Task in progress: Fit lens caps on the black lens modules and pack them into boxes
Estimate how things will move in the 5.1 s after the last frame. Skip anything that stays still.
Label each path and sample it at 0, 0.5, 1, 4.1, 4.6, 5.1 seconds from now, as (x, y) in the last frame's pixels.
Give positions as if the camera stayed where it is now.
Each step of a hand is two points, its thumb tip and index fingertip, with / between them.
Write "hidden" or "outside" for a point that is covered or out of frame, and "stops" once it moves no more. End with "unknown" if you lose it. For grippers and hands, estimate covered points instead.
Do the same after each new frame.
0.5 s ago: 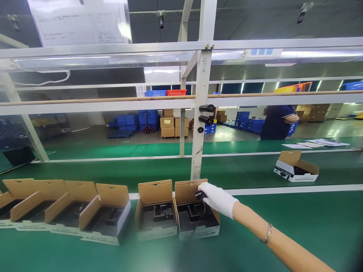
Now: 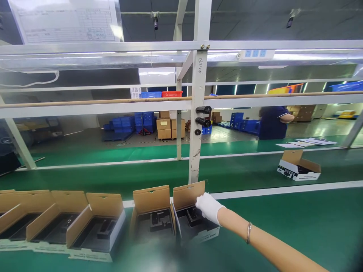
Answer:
black lens module with cable: (197, 212) (198, 228) (208, 228) hidden hidden hidden
round black lens cap: (197, 132) (197, 132) (197, 132) (197, 132) (197, 132) (197, 148)
right hand: (205, 212)/(202, 209) (202, 257)/(185, 214) (213, 220)/(200, 198) unknown

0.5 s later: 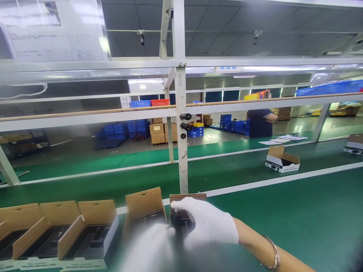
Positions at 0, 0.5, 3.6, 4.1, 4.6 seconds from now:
black lens module with cable: (183, 220) (193, 220) hidden hidden hidden
round black lens cap: (183, 136) (183, 136) (183, 136) (183, 136) (182, 150)
left hand: (167, 229)/(174, 234) (190, 206)/(196, 222) unknown
right hand: (186, 243)/(172, 210) (197, 213)/(186, 195) outside (193, 155)/(196, 155) (180, 151)/(182, 150)

